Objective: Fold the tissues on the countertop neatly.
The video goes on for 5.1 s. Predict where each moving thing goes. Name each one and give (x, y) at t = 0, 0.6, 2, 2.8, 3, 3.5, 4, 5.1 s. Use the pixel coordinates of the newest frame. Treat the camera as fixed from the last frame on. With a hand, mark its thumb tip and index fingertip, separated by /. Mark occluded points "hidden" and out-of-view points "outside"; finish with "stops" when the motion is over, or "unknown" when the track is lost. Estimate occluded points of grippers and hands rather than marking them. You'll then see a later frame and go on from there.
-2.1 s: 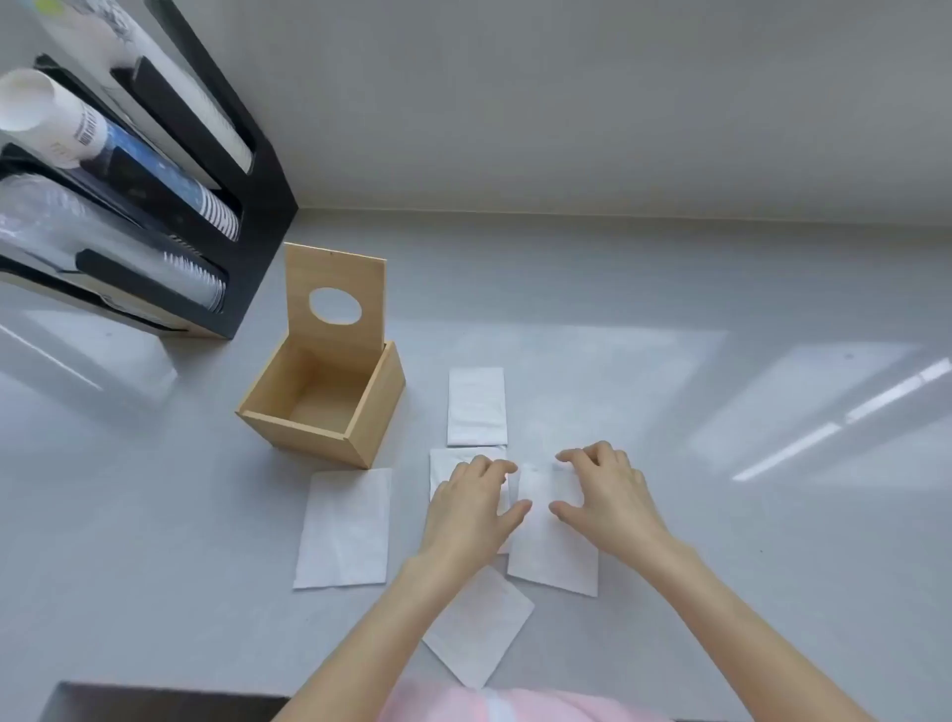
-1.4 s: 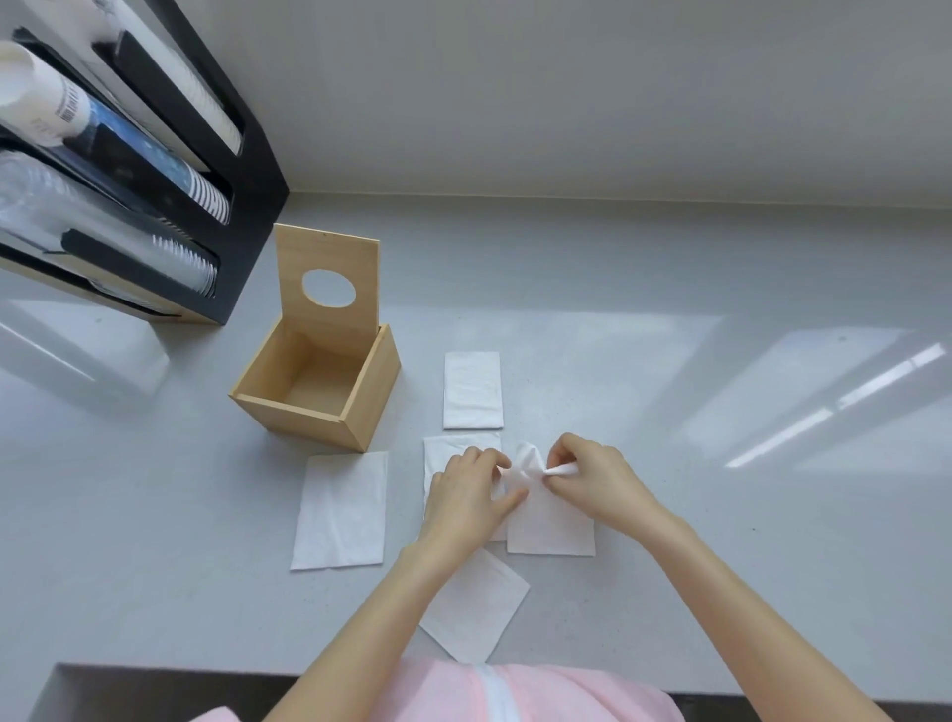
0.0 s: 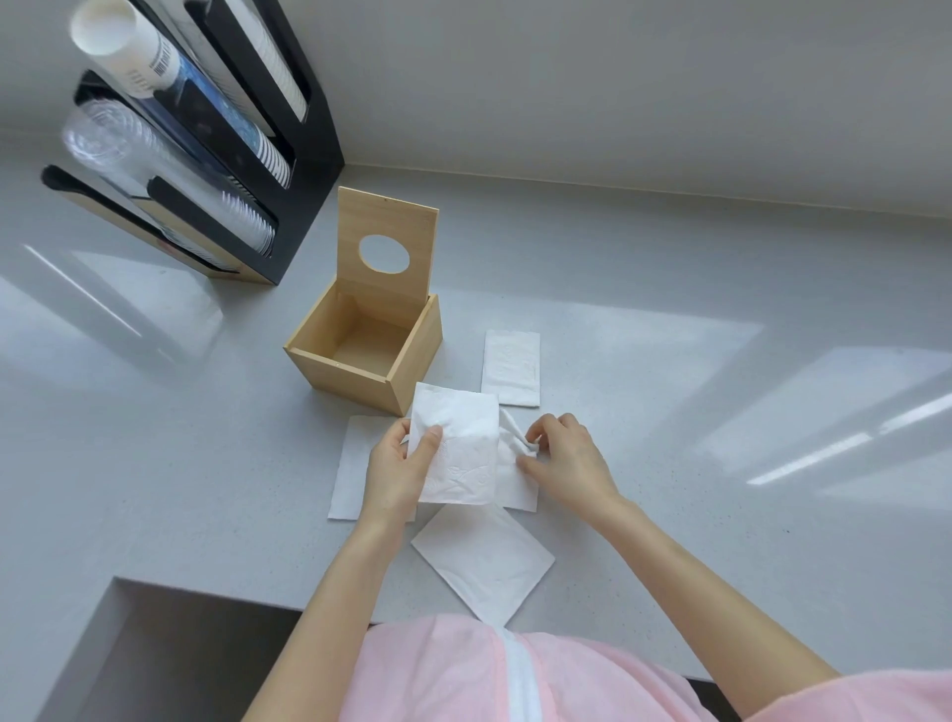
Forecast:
white folded tissue: (510, 464) (549, 428) (484, 455) (409, 477) (406, 486) (424, 477) hidden hidden
white folded tissue: (483, 558) (483, 558) (483, 558) (483, 558) (493, 565) (506, 473) (484, 473) (466, 458)
left hand: (439, 421)/(442, 417) (446, 425)/(456, 423) (459, 436)/(486, 438) (387, 470)/(407, 460) (383, 479)/(402, 468) (402, 471)/(423, 457) (441, 451)/(478, 449) (451, 449)/(468, 444)
right hand: (527, 449)/(529, 436) (570, 419)/(571, 383) (508, 432)/(504, 427) (498, 510)/(507, 486) (506, 505)/(504, 501) (519, 449)/(508, 438) (499, 449)/(485, 439) (520, 381)/(552, 366)

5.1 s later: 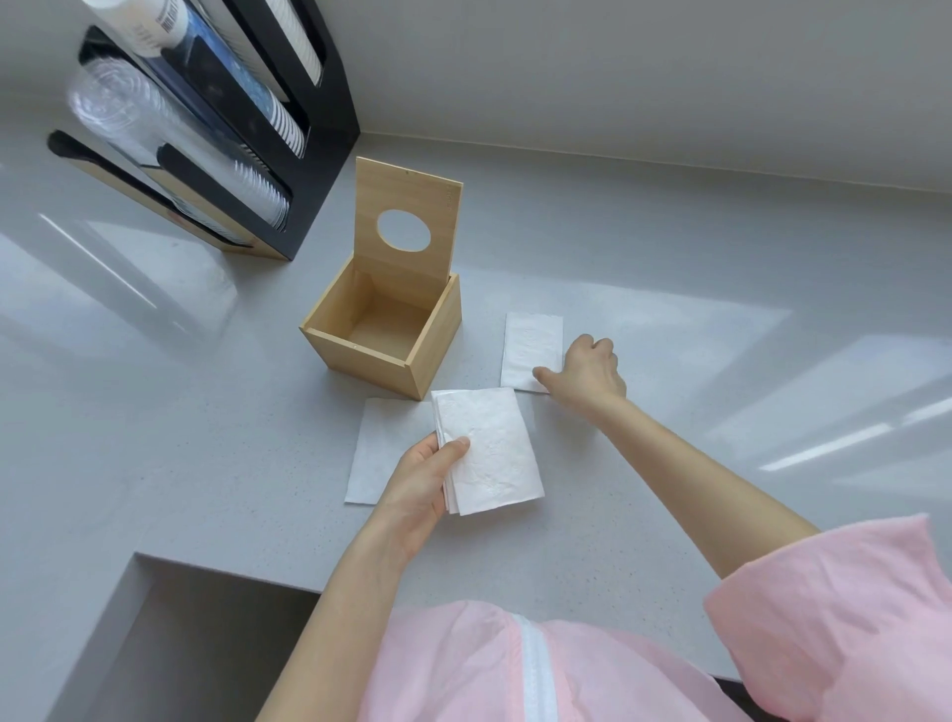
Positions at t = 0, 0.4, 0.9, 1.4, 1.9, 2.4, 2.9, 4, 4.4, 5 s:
narrow white folded tissue: (533, 351) (532, 352) (532, 380) (502, 442) (469, 460) (378, 462) (305, 448) hidden hidden hidden
white folded tissue: (385, 448) (385, 448) (385, 448) (385, 448) (385, 448) (385, 448) (385, 448) (315, 429) (329, 439) (312, 445)
left hand: (471, 437)/(489, 432) (464, 435)/(483, 428) (473, 434)/(497, 427) (466, 432)/(497, 424) (452, 452)/(472, 439) (362, 452)/(378, 441) (294, 439)/(309, 425) (317, 423)/(337, 415) (301, 406)/(345, 409) (307, 436)/(329, 427)
right hand: (542, 367)/(576, 352) (549, 375)/(562, 364) (533, 427)/(522, 389) (527, 462)/(524, 449) (495, 475)/(492, 463) (449, 439)/(472, 412) (415, 434)/(441, 417) (346, 409)/(341, 404) (363, 416)/(364, 412) (344, 416)/(354, 407)

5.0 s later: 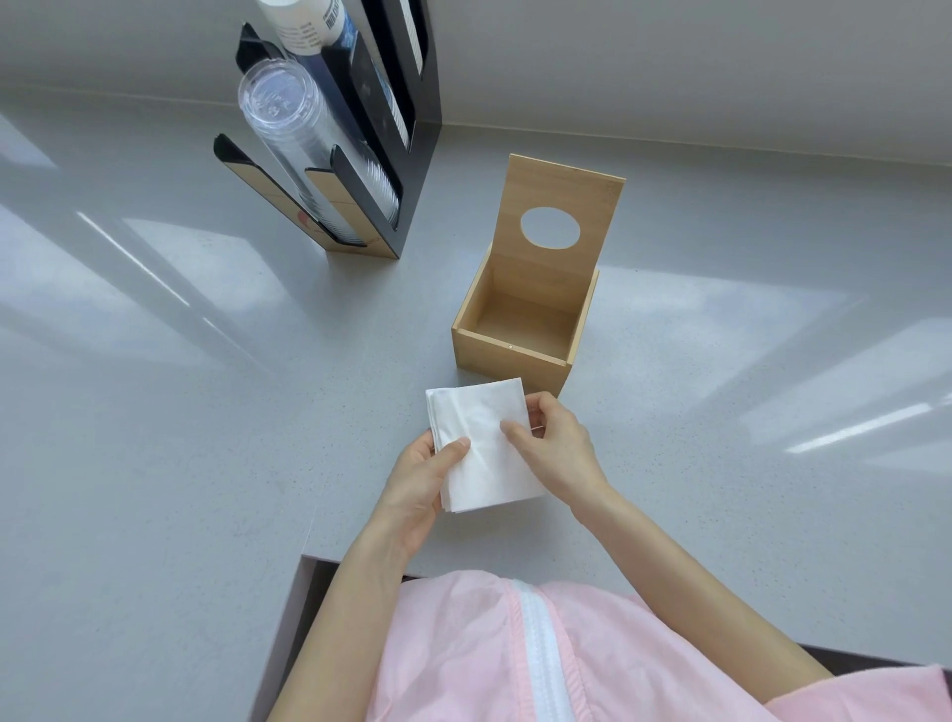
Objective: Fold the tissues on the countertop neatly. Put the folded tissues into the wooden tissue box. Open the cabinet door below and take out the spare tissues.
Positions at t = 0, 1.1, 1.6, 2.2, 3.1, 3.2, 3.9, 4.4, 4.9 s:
white folded tissue: (486, 445) (521, 423) (530, 322) (528, 307) (536, 330) stops
left hand: (470, 437)/(481, 427) (469, 393)/(474, 387) (479, 288)/(480, 290) (492, 270)/(480, 276) (491, 306)/(496, 293) (501, 311)/(498, 289) (506, 318)/(508, 332) (494, 317)/(493, 282) (474, 409)/(457, 337)
right hand: (506, 416)/(506, 406) (564, 415)/(563, 407) (584, 316)/(581, 316) (586, 292)/(580, 294) (584, 313)/(566, 313) (588, 311)/(570, 312) (564, 323)/(550, 336) (554, 334)/(547, 286) (539, 426)/(559, 354)

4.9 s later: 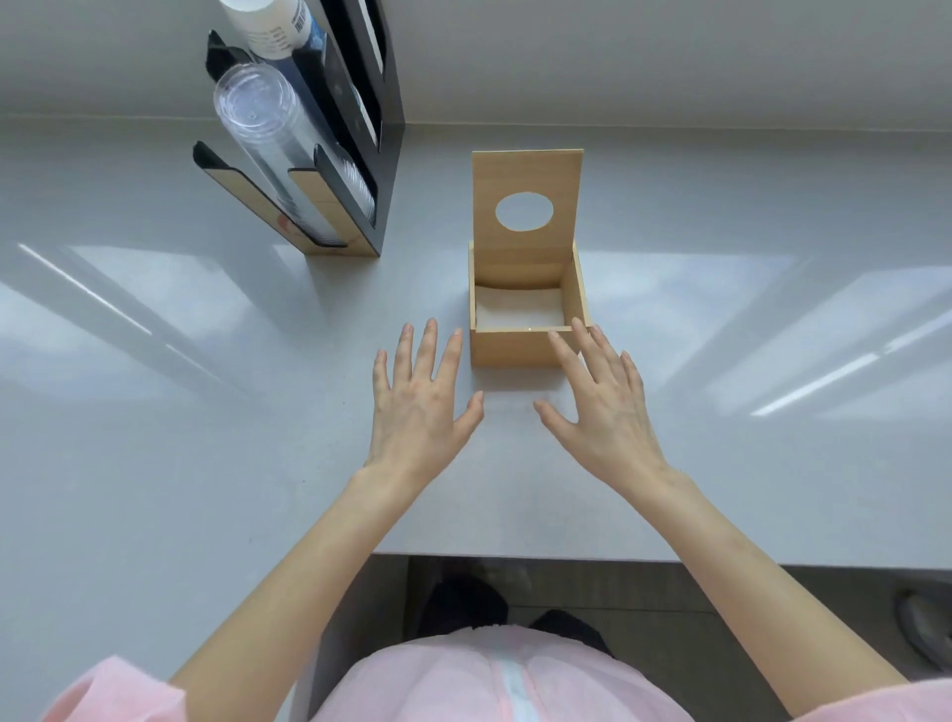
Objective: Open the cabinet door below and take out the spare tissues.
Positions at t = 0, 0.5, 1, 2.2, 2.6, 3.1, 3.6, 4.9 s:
white cabinet door: hidden (545, 584) (545, 584) (545, 584) (554, 579) (544, 636) (467, 668) (372, 597)
left hand: (478, 388)/(453, 322) (527, 523)/(490, 447) (551, 649)/(514, 560) (551, 625)/(537, 566) (549, 623)/(540, 561) (538, 673)/(537, 618) outside (501, 702)/(484, 644)
right hand: (541, 397)/(552, 327) (604, 526)/(609, 445) (636, 647)/(628, 555) (619, 604)/(616, 550) (623, 606)/(616, 549) (625, 673)/(606, 631) outside outside/(549, 647)

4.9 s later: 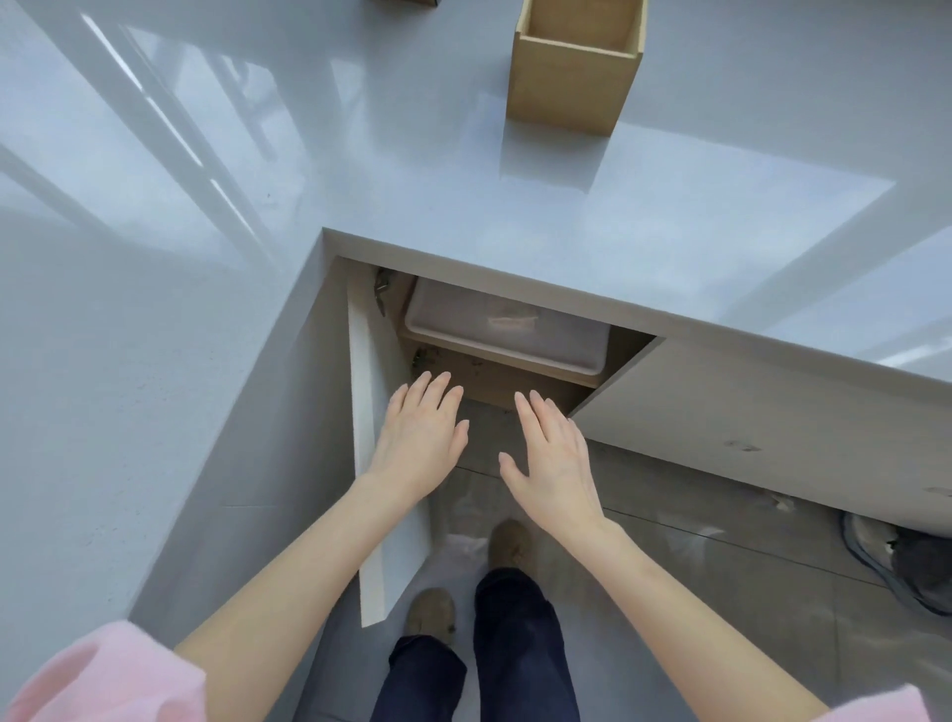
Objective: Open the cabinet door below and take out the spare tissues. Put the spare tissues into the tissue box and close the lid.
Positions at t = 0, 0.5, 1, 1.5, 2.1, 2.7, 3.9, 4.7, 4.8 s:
stack of white spare tissues: (512, 317) (512, 317) (512, 317) (512, 317) (513, 309) (513, 324) (483, 302) (536, 16) outside
left hand: (463, 409)/(458, 369) (508, 365)/(495, 329) (512, 360)/(498, 328) (502, 314)/(479, 301) (500, 309)/(500, 312) (508, 317)/(505, 331) (480, 317)/(472, 308) (521, 79)/(502, 108) (533, 37)/(512, 79)
right hand: (502, 445)/(519, 384) (538, 393)/(544, 344) (538, 376)/(546, 334) (536, 329)/(547, 311) (518, 308)/(528, 308) (520, 330)/(517, 328) (509, 320)/(508, 321) (548, 161)/(557, 154) (570, 134)/(579, 133)

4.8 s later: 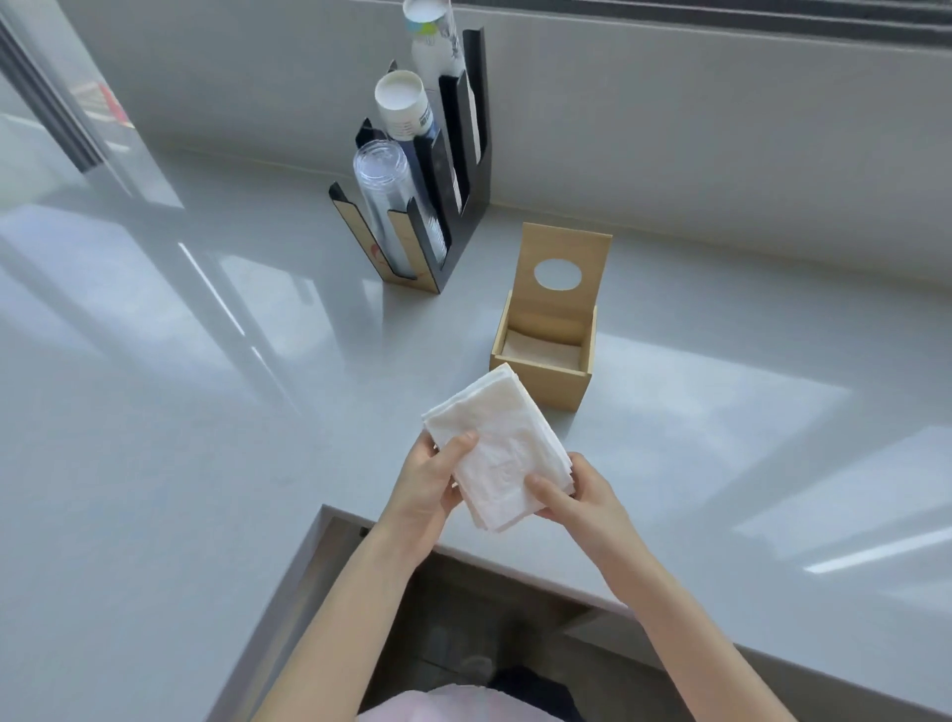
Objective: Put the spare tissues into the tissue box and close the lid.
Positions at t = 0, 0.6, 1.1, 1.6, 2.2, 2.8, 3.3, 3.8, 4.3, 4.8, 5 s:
stack of white spare tissues: (498, 448) (572, 365) (564, 310) (548, 316) (543, 338) (550, 345) (543, 351) (540, 335) stops
left hand: (485, 433)/(480, 416) (509, 362)/(513, 365) (516, 303)/(514, 310) (510, 311)/(501, 315) (513, 330)/(508, 329) (536, 346)/(534, 340) (515, 347)/(533, 351) (531, 280)/(542, 268) (542, 233)/(544, 204) (542, 228)/(540, 222) (535, 235)/(538, 232)
right hand: (523, 473)/(531, 470) (595, 378)/(595, 369) (594, 324)/(595, 317) (585, 321)/(584, 304) (584, 331)/(573, 325) (567, 344)/(556, 331) (572, 358)/(555, 351) (587, 281)/(577, 274) (586, 246)/(593, 219) (591, 245)/(588, 234) (593, 254)/(586, 245)

